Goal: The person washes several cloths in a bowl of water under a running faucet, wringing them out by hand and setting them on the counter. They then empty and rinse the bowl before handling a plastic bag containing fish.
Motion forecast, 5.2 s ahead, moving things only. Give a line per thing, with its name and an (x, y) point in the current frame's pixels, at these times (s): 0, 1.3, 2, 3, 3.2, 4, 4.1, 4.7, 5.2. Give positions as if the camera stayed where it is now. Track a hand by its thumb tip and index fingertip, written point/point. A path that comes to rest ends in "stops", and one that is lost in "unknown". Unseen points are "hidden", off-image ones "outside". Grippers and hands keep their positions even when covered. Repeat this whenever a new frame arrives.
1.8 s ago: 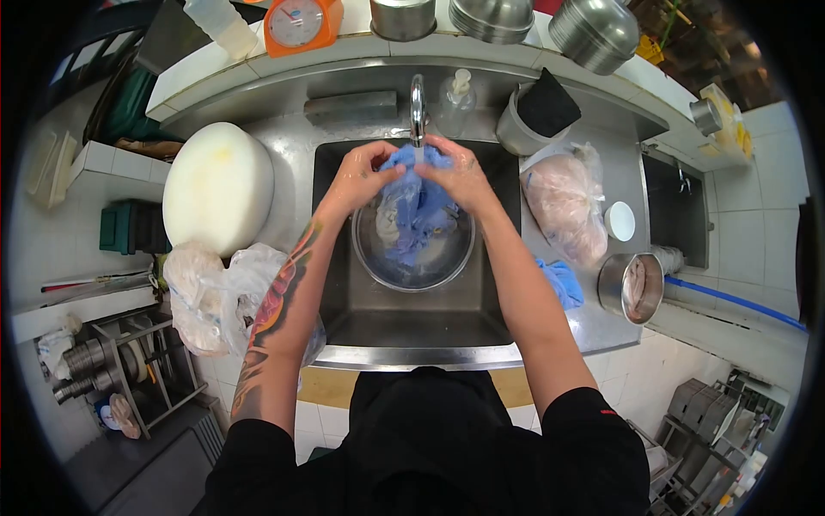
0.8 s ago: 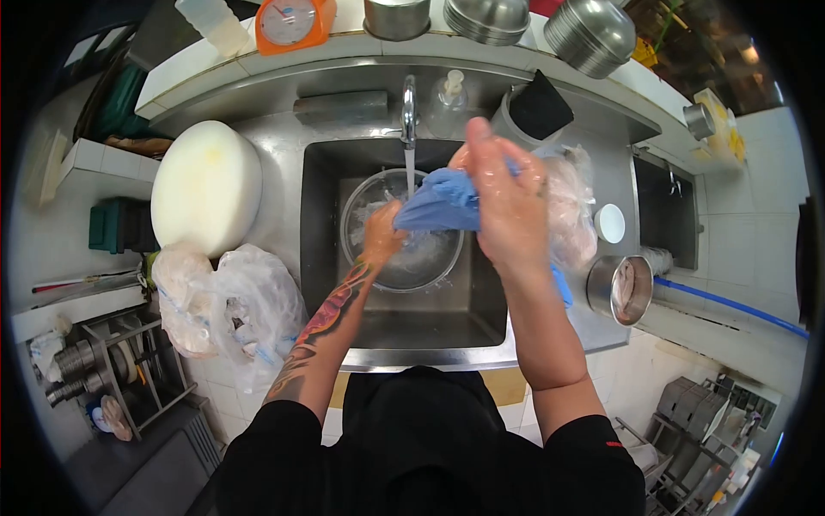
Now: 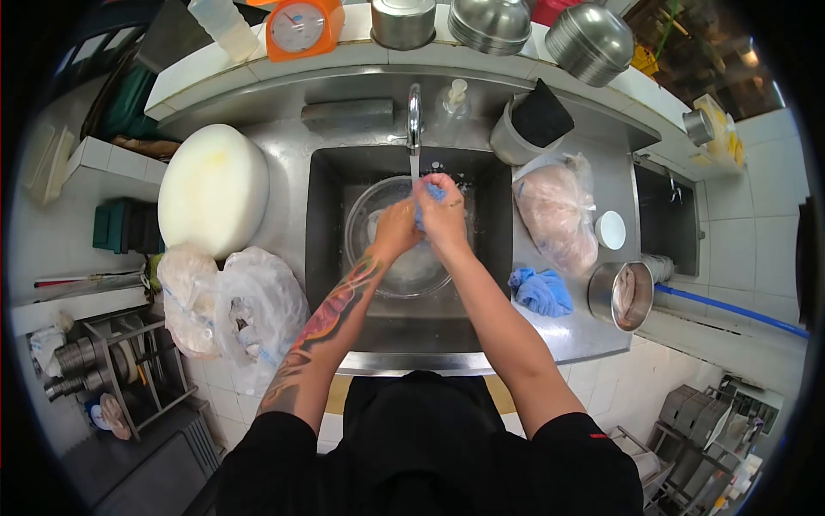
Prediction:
blue cloth: (428, 201) (436, 208) (423, 212) (420, 200) (418, 198) (426, 197) (429, 215) (402, 247) (415, 272)
left hand: (419, 225)/(422, 199) (432, 231)/(428, 209) (416, 206)/(442, 195) (420, 186)/(415, 177) (438, 210)/(414, 182) (422, 229)/(442, 222) (427, 234)/(444, 223) (412, 221)/(411, 220) (435, 279)/(424, 273)
right hand: (416, 181)/(419, 182) (428, 185)/(428, 183) (404, 230)/(415, 188) (447, 200)/(419, 194) (425, 171)/(416, 172) (449, 166)/(402, 175) (444, 169)/(408, 167) (390, 265)/(392, 262) (392, 317)/(399, 314)

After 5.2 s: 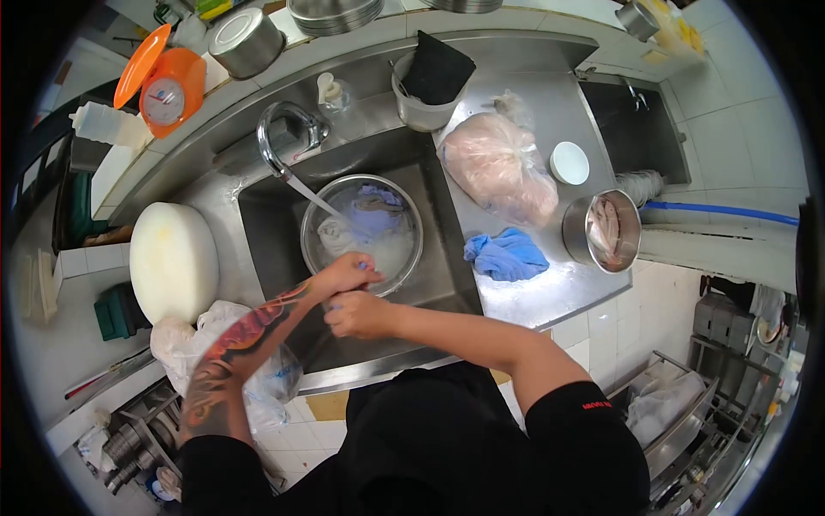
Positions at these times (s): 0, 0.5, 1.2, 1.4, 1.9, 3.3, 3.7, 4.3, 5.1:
blue cloth: (355, 281) (517, 251) (538, 274) stops
white cloth: (336, 236) (336, 236) (343, 243) (327, 257) (314, 241) (360, 256) (342, 295) (362, 267) (367, 233)
left hand: (380, 279)/(367, 277) (443, 250)/(448, 244) (355, 252)/(353, 247) (334, 269)/(337, 261) (257, 266)/(266, 252) (363, 237)/(365, 231) (342, 274)/(341, 267) (361, 286)/(356, 268) (359, 267)/(353, 257)
right hand: (346, 332)/(351, 327) (489, 280)/(482, 253) (377, 269)/(376, 238) (356, 261)/(349, 227) (405, 222)/(403, 220) (376, 270)/(378, 268) (338, 324)/(333, 315) (380, 257)/(379, 253) (409, 212)/(411, 210)

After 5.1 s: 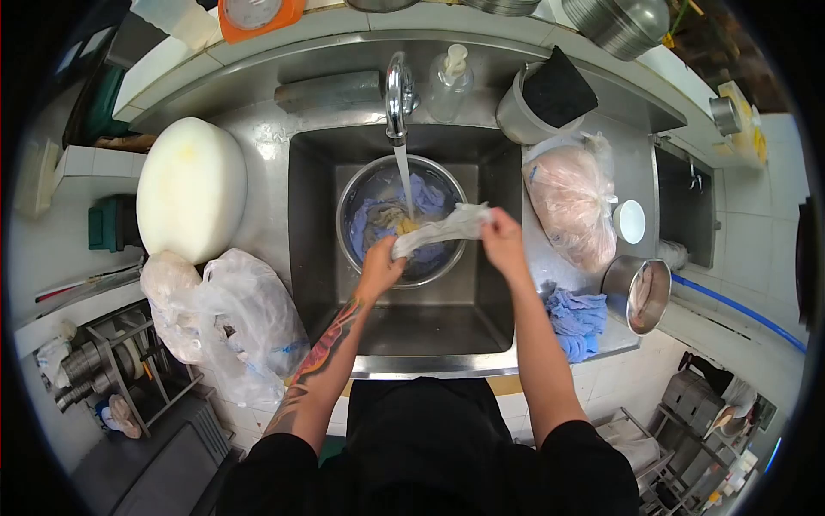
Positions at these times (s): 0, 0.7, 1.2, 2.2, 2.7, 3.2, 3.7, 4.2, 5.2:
white cloth: (441, 228) (385, 253) (410, 244) (408, 226) (403, 241) (432, 281) (577, 327) (582, 323) (582, 323)
periwinkle blue cloth: (387, 215) (387, 215) (387, 215) (387, 215) (387, 215) (387, 215) (387, 215) (407, 239) (394, 216)
left hand: (404, 256)/(401, 243) (357, 243)/(391, 228) (427, 261)/(411, 246) (400, 210)/(391, 202) (430, 208)/(438, 217) (454, 270)/(452, 273) (438, 259)/(440, 254) (397, 253)/(392, 246) (375, 207)/(375, 208)
right hand: (481, 218)/(481, 216) (389, 275)/(393, 233) (433, 206)/(416, 203) (456, 190)/(437, 191) (369, 280)/(385, 286) (402, 316)/(406, 314) (587, 306)/(595, 296) (423, 245)/(427, 243) (424, 234)/(428, 229)

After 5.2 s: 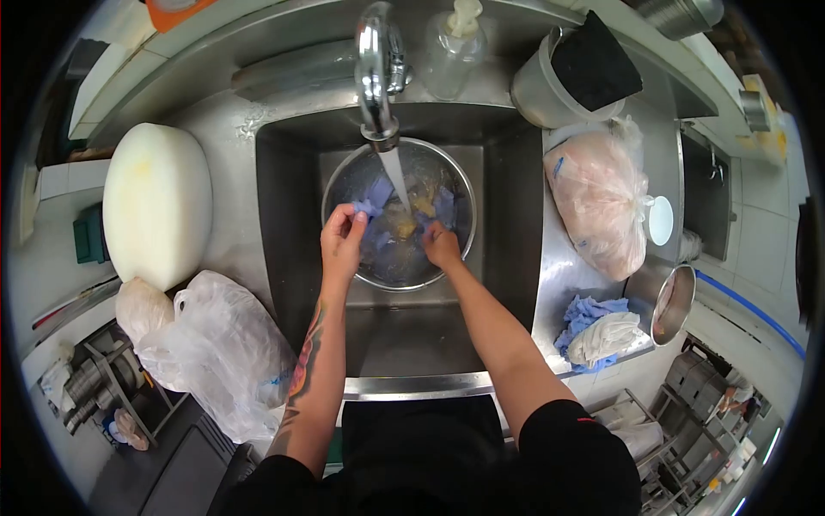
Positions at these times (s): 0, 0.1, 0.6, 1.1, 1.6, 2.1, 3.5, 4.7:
periwinkle blue cloth: (387, 222) (379, 235) (418, 249) (437, 247) (369, 345) (372, 237) (372, 259) (371, 317)
left hand: (363, 210)/(364, 210) (357, 223)/(357, 220) (338, 189)/(333, 177) (406, 249)/(405, 249) (364, 358)/(365, 347) (361, 257)/(356, 233) (315, 254)/(351, 231) (392, 229)/(400, 248)
right hand: (423, 229)/(429, 222) (426, 225)/(427, 213) (496, 269)/(483, 257) (454, 249)/(449, 238) (387, 384)/(349, 289) (381, 231)/(382, 227) (389, 275)/(379, 214) (360, 362)/(349, 359)

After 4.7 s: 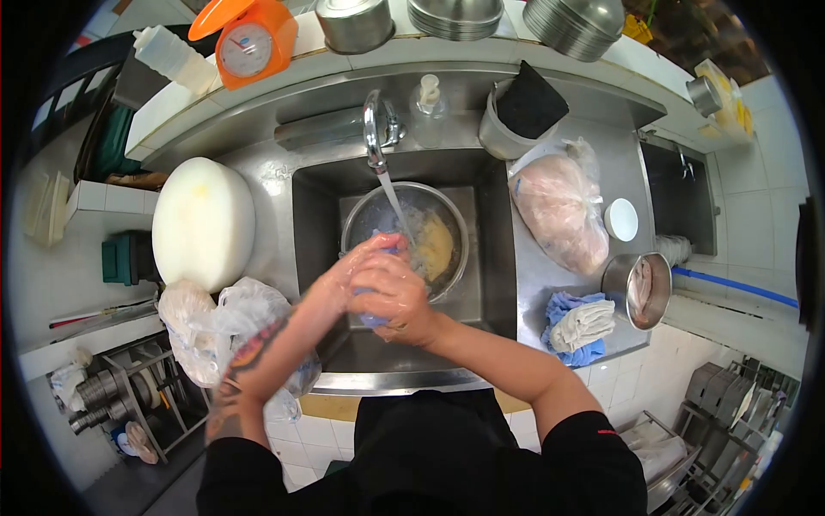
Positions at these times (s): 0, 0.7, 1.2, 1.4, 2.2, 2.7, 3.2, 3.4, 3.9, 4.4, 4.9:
periwinkle blue cloth: (376, 286) (392, 290) (450, 302) (534, 300) (553, 292) stops
yellow and grey cloth: (431, 244) (431, 244) (431, 244) (431, 244) (416, 252) (428, 261) (402, 269) (412, 277) (410, 282) (382, 275) (406, 278)
left hand: (390, 230)/(396, 243) (415, 285)/(415, 282) (452, 259)/(469, 291) (485, 286)/(504, 303) (389, 280)/(391, 267) (413, 277)/(411, 273) (391, 269)/(393, 264) (383, 279)/(387, 274) (391, 279)/(389, 276) (384, 316)/(379, 311) (386, 299)/(382, 276)
right hand: (367, 310)/(359, 299) (364, 310)/(365, 306) (440, 331)/(429, 319) (560, 274)/(574, 261) (430, 277)/(431, 275) (453, 275)/(453, 269) (414, 265)/(412, 260) (427, 263)/(428, 262) (415, 282)/(415, 264) (394, 317)/(383, 304) (411, 272)/(411, 271)

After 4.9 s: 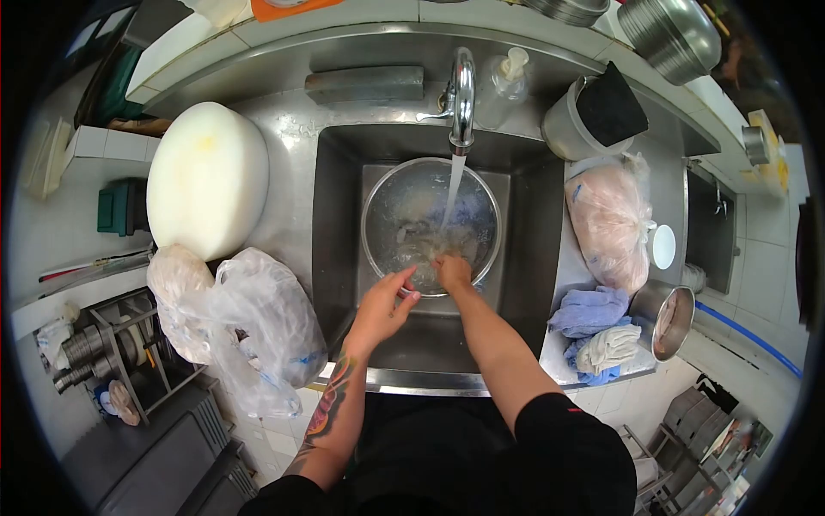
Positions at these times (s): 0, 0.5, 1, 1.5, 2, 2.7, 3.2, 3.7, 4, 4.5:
yellow and grey cloth: (429, 264) (466, 294) (443, 260) (411, 260) (425, 248) (427, 264) (412, 285) (599, 325) (605, 310) (605, 310)
blue and grey cloth: (462, 213) (462, 213) (462, 213) (462, 213) (462, 213) (462, 213) (462, 213) (462, 213) (458, 245) (441, 260)
left hand: (416, 294)/(415, 267) (463, 294)/(454, 240) (449, 278)/(449, 245) (366, 238)/(399, 216) (412, 224)/(405, 218) (461, 244)/(468, 249) (448, 277)/(446, 276) (469, 291)/(469, 275) (425, 268)/(423, 260) (411, 273)/(411, 248)
right hand: (435, 258)/(434, 256) (486, 299)/(475, 289) (428, 279)/(451, 231) (424, 279)/(444, 227) (443, 235)/(452, 221) (407, 332)/(415, 326) (397, 306)/(403, 304) (616, 307)/(628, 293) (519, 279)/(515, 265) (444, 255)/(448, 251)

